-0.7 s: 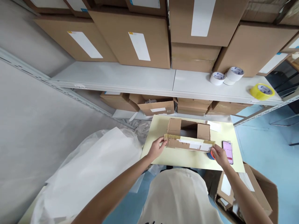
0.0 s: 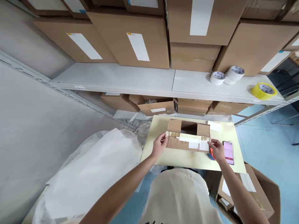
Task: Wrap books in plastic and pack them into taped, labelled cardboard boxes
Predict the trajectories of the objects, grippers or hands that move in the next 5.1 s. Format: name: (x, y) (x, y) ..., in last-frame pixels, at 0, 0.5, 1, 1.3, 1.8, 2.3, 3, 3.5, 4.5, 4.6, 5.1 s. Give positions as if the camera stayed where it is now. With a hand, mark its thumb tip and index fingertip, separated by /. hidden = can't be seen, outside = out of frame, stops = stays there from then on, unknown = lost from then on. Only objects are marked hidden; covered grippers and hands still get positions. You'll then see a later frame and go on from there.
small cardboard box: (188, 136) (185, 136) (185, 136) (185, 139) (173, 146) (174, 144) (182, 140) (185, 141) (189, 135) stops
blue and orange tape dispenser: (212, 154) (211, 148) (212, 146) (213, 134) (177, 134) (176, 134) (188, 135) (191, 134) (221, 137) (222, 137) (217, 139)
left hand: (167, 137)/(167, 134) (162, 138)/(162, 131) (167, 140)/(168, 135) (168, 144)/(168, 137) (166, 135)/(166, 130) (165, 130)/(164, 134) (163, 135)/(164, 136) (178, 154)/(171, 129) (212, 154)/(208, 136) (210, 153)/(207, 136) (215, 154)/(209, 140)
right hand: (209, 141)/(210, 141) (210, 141)/(210, 140) (212, 150)/(212, 150) (221, 135)/(222, 143) (184, 127)/(191, 134) (182, 128)/(190, 134) (192, 129)/(200, 136) (192, 128)/(196, 133) (222, 134)/(228, 140) (224, 135)/(230, 141) (214, 135)/(219, 137)

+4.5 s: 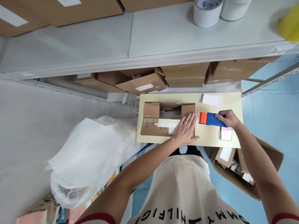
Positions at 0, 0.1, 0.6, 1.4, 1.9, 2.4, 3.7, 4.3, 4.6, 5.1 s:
small cardboard box: (167, 119) (168, 119) (168, 117) (173, 115) (174, 116) (159, 127) (161, 123) (163, 126) (163, 126) (167, 124)
blue and orange tape dispenser: (212, 119) (214, 119) (207, 120) (209, 121) (205, 130) (205, 130) (205, 125) (202, 143) (204, 145) (195, 149)
left hand: (200, 137)/(197, 116) (199, 136)/(197, 116) (204, 137)/(200, 121) (157, 121)/(146, 110) (152, 133)/(153, 120) (139, 117)/(144, 115) (189, 116)/(191, 109) (207, 134)/(202, 133) (203, 131)/(199, 133) (187, 125)/(184, 124)
right hand: (214, 115)/(223, 121) (217, 115)/(225, 121) (204, 116)/(213, 116) (211, 128)/(211, 125) (192, 138)/(201, 122) (180, 117)/(183, 119) (200, 132)/(202, 131) (205, 153)/(201, 152) (208, 154)/(202, 153) (199, 146)/(191, 155)

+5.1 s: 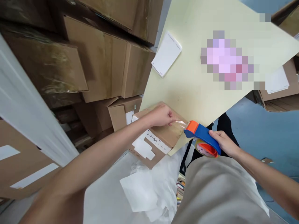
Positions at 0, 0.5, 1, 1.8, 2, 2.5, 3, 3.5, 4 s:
small cardboard box: (156, 137) (157, 138) (155, 138) (152, 140) (153, 141) (152, 140) (151, 136) (140, 139) (143, 139)
blue and orange tape dispenser: (203, 139) (201, 145) (197, 147) (167, 101) (163, 105) (207, 135) (204, 143) (169, 104) (206, 140)
left hand: (174, 117)/(168, 122) (166, 121)/(165, 122) (168, 144)/(173, 125) (150, 117)/(139, 101) (160, 124)/(155, 109) (158, 121)/(155, 111) (147, 115)/(146, 107) (174, 138)/(160, 112) (176, 133)/(163, 112)
right hand: (208, 130)/(209, 143) (205, 138)/(208, 150) (202, 141)/(204, 152) (163, 86)/(166, 89) (165, 109)/(162, 93) (217, 141)/(201, 122) (206, 150)/(207, 128) (174, 105)/(165, 92) (214, 147)/(202, 126)

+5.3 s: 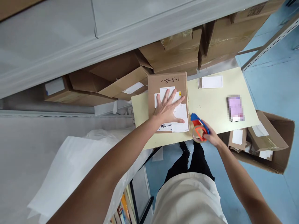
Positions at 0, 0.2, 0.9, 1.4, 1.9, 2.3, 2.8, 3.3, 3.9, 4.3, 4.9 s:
small cardboard box: (168, 103) (166, 104) (157, 108) (157, 111) (156, 110) (152, 114) (152, 114) (152, 114) (152, 114) (161, 112) (166, 111)
blue and orange tape dispenser: (199, 128) (197, 144) (193, 100) (198, 109) (206, 135) (216, 112) (176, 96) outside outside stops
right hand: (204, 136)/(200, 119) (200, 153)/(198, 135) (197, 108)/(194, 97) (203, 116)/(196, 104) (210, 132)/(198, 129) (228, 126)/(223, 101) (195, 124)/(191, 115) outside (179, 57)/(190, 24) (185, 127)/(186, 112) (192, 116)/(191, 113)

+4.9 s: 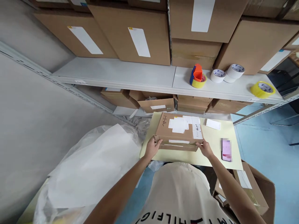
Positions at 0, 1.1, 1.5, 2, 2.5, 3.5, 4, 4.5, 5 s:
small cardboard box: (179, 132) (185, 137) stops
white adhesive label: (214, 124) (214, 124) (214, 124) (211, 124) (214, 121) (213, 119) (205, 119) (210, 112) (218, 126)
left hand: (161, 139)/(161, 138) (176, 134)/(170, 122) (211, 126)/(209, 120) (206, 122)/(202, 119) (211, 118)/(208, 119) (212, 116)/(212, 112) (211, 117)/(210, 119) (212, 107)/(211, 110) (212, 127)/(205, 127)
right hand: (196, 142)/(195, 139) (204, 135)/(206, 131) (215, 130)/(213, 127) (214, 132)/(211, 128) (216, 125)/(217, 128) (214, 118)/(211, 121) (213, 122)/(212, 121) (220, 120)/(219, 114) (224, 127)/(227, 123)

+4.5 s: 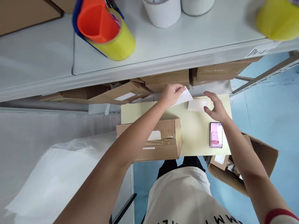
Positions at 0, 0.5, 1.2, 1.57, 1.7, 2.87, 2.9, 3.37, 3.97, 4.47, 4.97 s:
white adhesive label: (183, 96) (155, 170) hidden hidden hidden outside outside (79, 166) (57, 190) outside (106, 207)
left hand: (185, 88)/(185, 92) (148, 161)/(148, 152) outside outside outside (86, 213)/(96, 209) (82, 207)/(92, 204) (63, 138)/(56, 147) (54, 135)/(48, 123) (72, 196)/(82, 193) (113, 181)/(119, 180)
right hand: (201, 106)/(201, 95) (184, 146)/(193, 134) outside outside outside (95, 215)/(115, 199) (94, 210)/(115, 194) (116, 157)/(135, 153) (102, 176)/(120, 169) (88, 211)/(98, 184) (142, 183)/(151, 172)

